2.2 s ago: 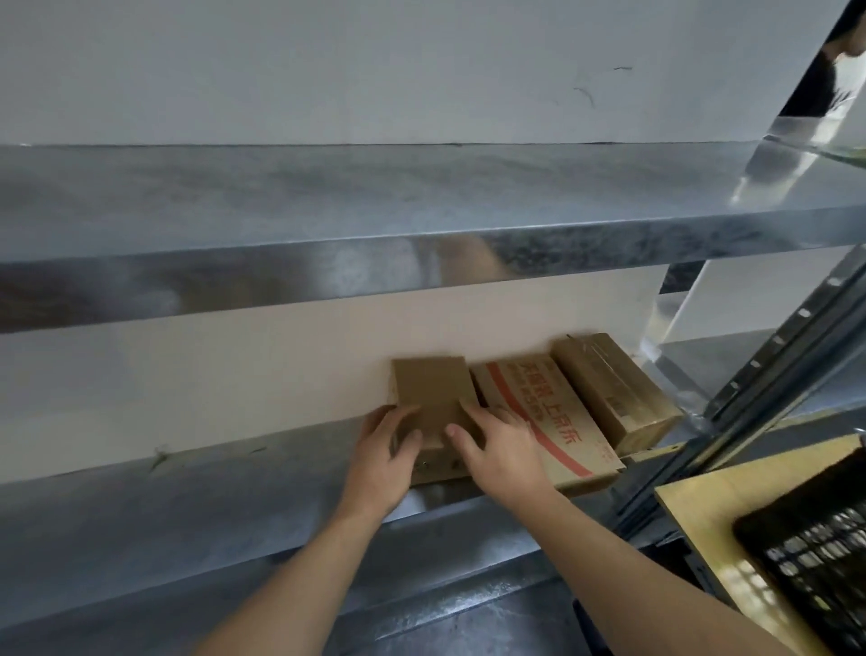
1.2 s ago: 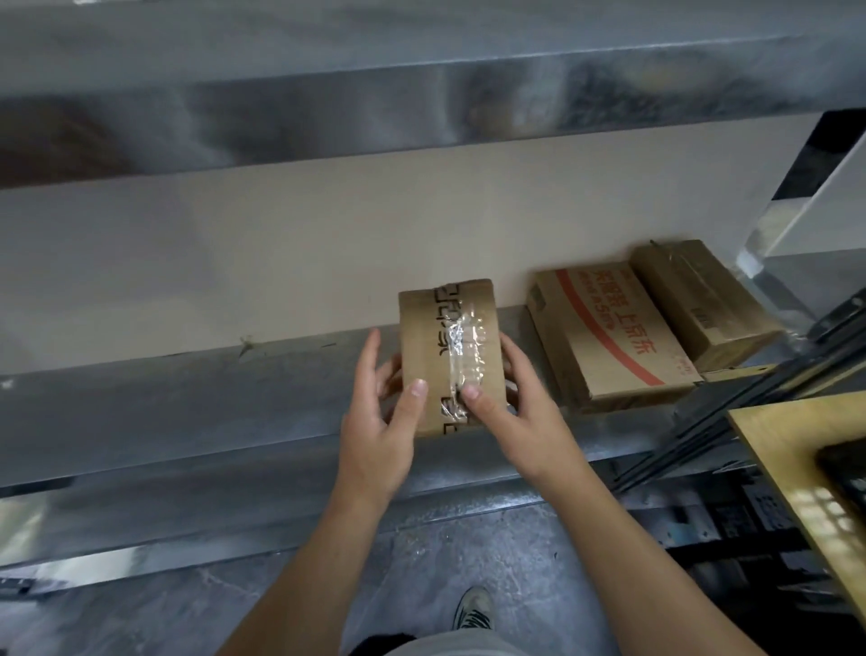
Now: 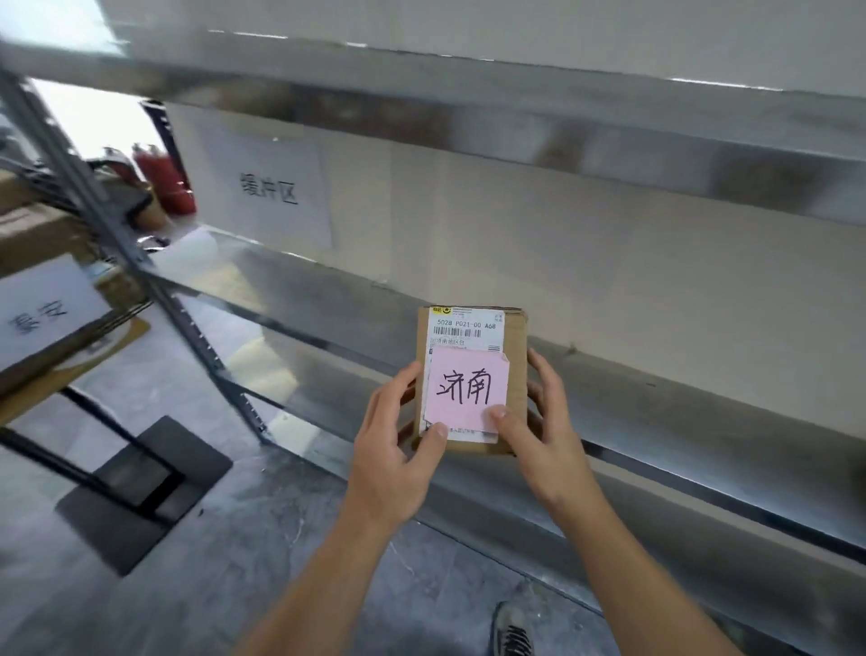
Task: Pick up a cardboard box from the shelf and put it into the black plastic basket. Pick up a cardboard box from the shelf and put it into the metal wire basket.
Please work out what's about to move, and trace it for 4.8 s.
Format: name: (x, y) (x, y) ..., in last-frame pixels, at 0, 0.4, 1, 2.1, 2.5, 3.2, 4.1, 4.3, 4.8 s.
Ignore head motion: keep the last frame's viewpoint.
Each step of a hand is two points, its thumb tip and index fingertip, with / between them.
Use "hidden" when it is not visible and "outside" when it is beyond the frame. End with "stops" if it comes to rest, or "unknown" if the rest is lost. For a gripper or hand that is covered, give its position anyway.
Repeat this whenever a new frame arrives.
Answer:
small cardboard box with pink note: (471, 379) (261, 361) outside outside outside outside stops
left hand: (441, 424)/(416, 364) (240, 412)/(195, 367) outside outside outside outside outside (7, 362)/(36, 321) (421, 473)/(455, 424)
right hand: (486, 407)/(529, 347) (276, 380)/(294, 311) outside outside outside outside outside (116, 384)/(176, 356) (536, 594)/(598, 577)

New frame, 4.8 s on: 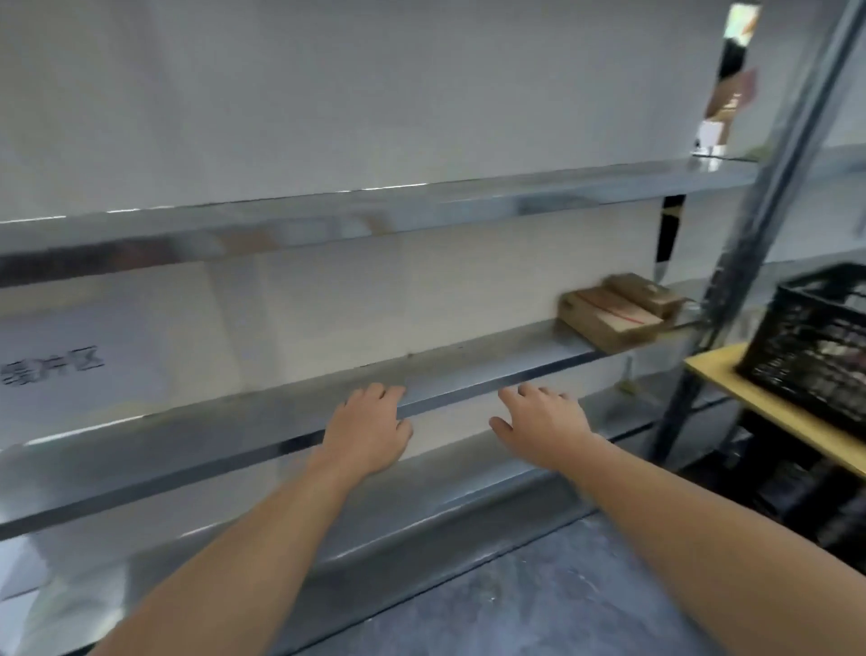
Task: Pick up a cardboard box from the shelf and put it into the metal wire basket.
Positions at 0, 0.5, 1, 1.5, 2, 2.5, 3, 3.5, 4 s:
red-striped cardboard box with green note: (609, 319) (609, 319) (609, 319) (608, 311) (605, 303) (601, 288) (583, 297) (516, 333) (384, 451)
left hand: (405, 414)/(400, 385) (554, 339)/(552, 320) (595, 318)/(592, 309) (611, 320)/(598, 313) (606, 298)/(601, 286) (615, 298)/(593, 281) (582, 311)/(563, 300) (530, 363)/(504, 345) (415, 507)/(369, 487)
right hand: (491, 416)/(505, 397) (606, 360)/(616, 347) (633, 315)/(643, 316) (634, 315)/(636, 315) (627, 305)/(620, 303) (633, 293)/(618, 292) (618, 292)/(609, 275) (567, 311)/(540, 305) (439, 434)/(410, 391)

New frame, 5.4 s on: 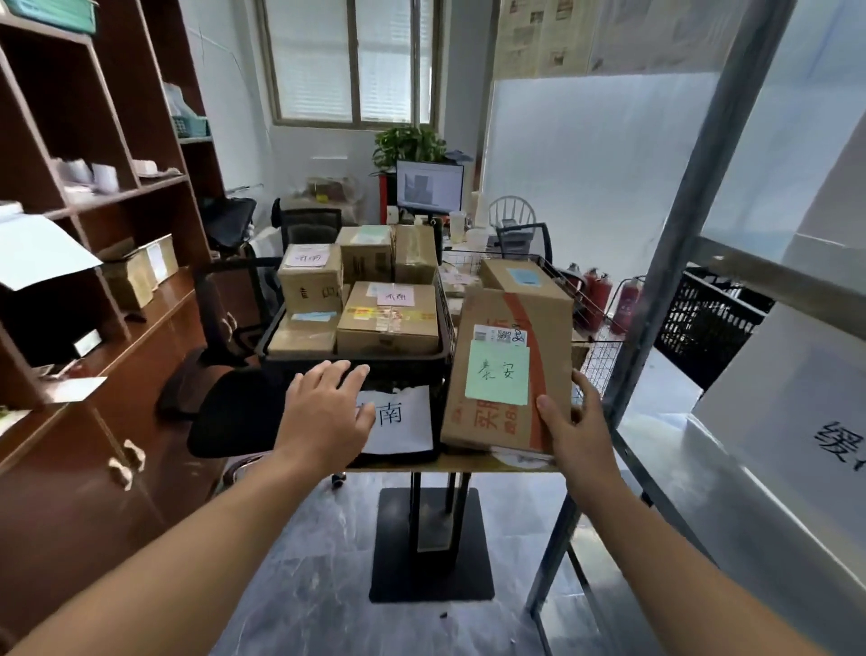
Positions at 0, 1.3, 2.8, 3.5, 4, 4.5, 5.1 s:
red-striped cardboard box with green note: (509, 371) (555, 321) (562, 323) (566, 332) stops
left hand: (371, 399)/(362, 361) (488, 293)/(484, 272) (489, 295)/(486, 275) (562, 382)/(584, 360) outside unknown
right hand: (543, 393)/(566, 366) (563, 296)/(576, 286) (535, 300)/(542, 288) (629, 440)/(665, 444) outside unknown

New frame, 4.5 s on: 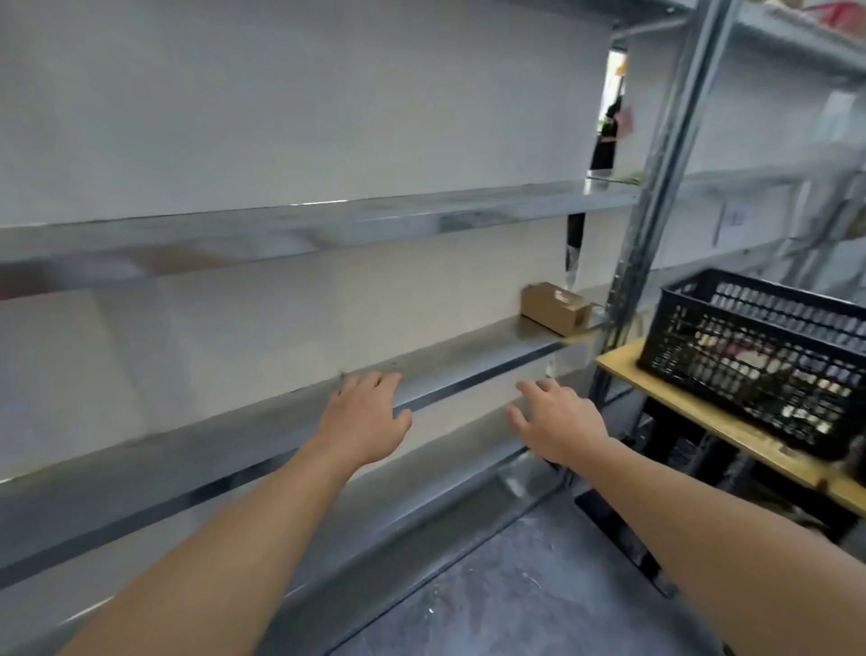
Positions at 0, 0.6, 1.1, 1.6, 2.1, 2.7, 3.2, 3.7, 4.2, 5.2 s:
narrow cardboard box with blue note: (556, 308) (556, 308) (556, 308) (551, 311) (545, 317) (532, 311) (513, 316) (438, 378) (350, 430) outside
left hand: (407, 404)/(398, 371) (509, 347)/(504, 328) (528, 323)/(527, 311) (555, 306)/(544, 294) (569, 308)/(561, 296) (556, 303)/(533, 295) (532, 308)/(517, 297) (497, 379)/(469, 364) (422, 439)/(387, 420) (40, 585)/outside
right hand: (509, 403)/(519, 391) (576, 352)/(587, 346) (576, 326)/(587, 328) (578, 296)/(579, 295) (571, 299)/(568, 296) (570, 302)/(565, 295) (551, 306)/(546, 294) (494, 355)/(483, 344) (424, 415)/(389, 378) (66, 523)/(21, 485)

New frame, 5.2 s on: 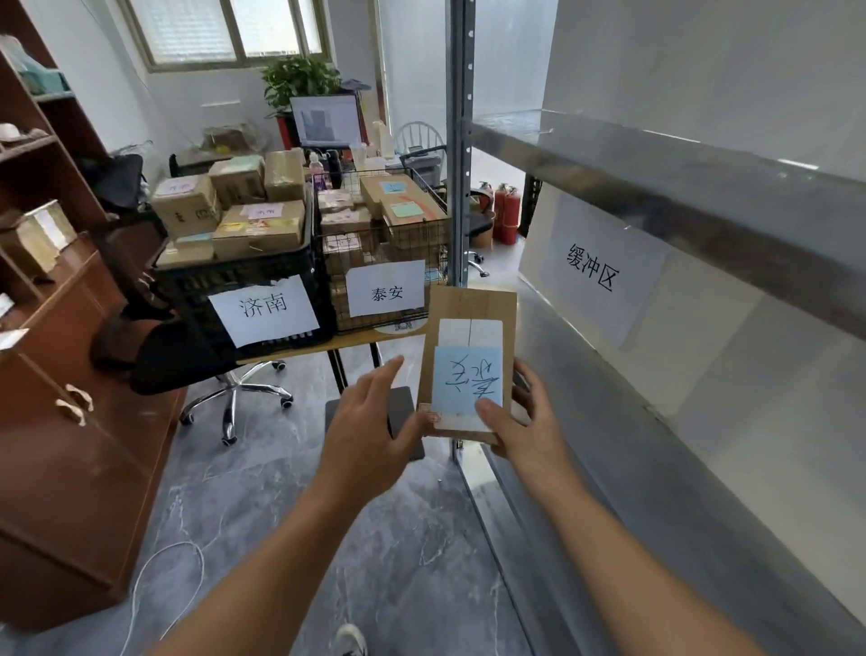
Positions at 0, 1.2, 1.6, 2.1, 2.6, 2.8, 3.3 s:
narrow cardboard box with blue note: (467, 363) (352, 181) (344, 219) (348, 218) (356, 216) stops
left hand: (426, 408)/(397, 355) (305, 218)/(293, 202) (314, 209)/(303, 192) (315, 214)/(305, 200) (318, 218)/(311, 207) (319, 219)/(312, 207) (331, 216)/(327, 205)
right hand: (477, 401)/(510, 358) (360, 180)/(374, 168) (351, 218)/(360, 206) (325, 224)/(338, 205) (335, 227)/(350, 206) (341, 227)/(348, 207) (343, 218)/(353, 207)

